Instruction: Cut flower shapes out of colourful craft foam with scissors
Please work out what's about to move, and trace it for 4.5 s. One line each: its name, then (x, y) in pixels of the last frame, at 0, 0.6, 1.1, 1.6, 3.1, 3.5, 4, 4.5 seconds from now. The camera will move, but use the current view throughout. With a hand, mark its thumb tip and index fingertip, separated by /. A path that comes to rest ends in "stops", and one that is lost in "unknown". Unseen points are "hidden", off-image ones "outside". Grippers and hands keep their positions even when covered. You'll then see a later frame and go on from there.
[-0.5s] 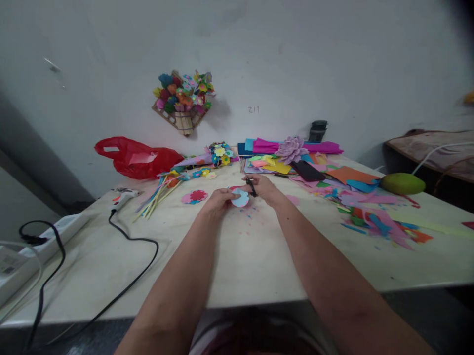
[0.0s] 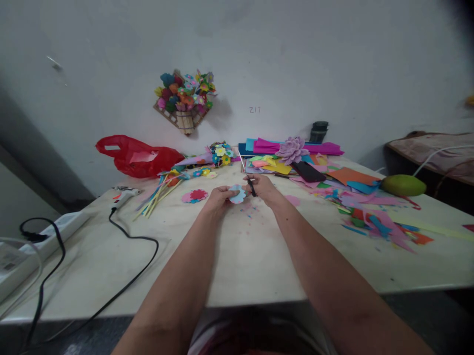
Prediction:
black-handled scissors: (247, 177) (242, 184) (239, 186) (239, 187) (249, 179) (247, 179) (248, 178) (243, 186)
light blue foam flower cutout: (237, 194) (229, 186) (229, 186) (229, 187) (233, 191) (239, 197) (236, 190) (224, 183)
left hand: (241, 192)/(236, 193) (231, 183)/(226, 184) (230, 183)/(225, 185) (230, 184)/(226, 184) (235, 188)/(232, 185) (242, 196)/(240, 193) (240, 192)/(238, 190) (229, 183)/(225, 183)
right hand: (238, 186)/(245, 179) (235, 188)/(241, 193) (233, 190)/(238, 195) (233, 190)/(238, 195) (239, 190)/(244, 183) (240, 190)/(243, 181) (239, 187)/(244, 181) (237, 191)/(242, 194)

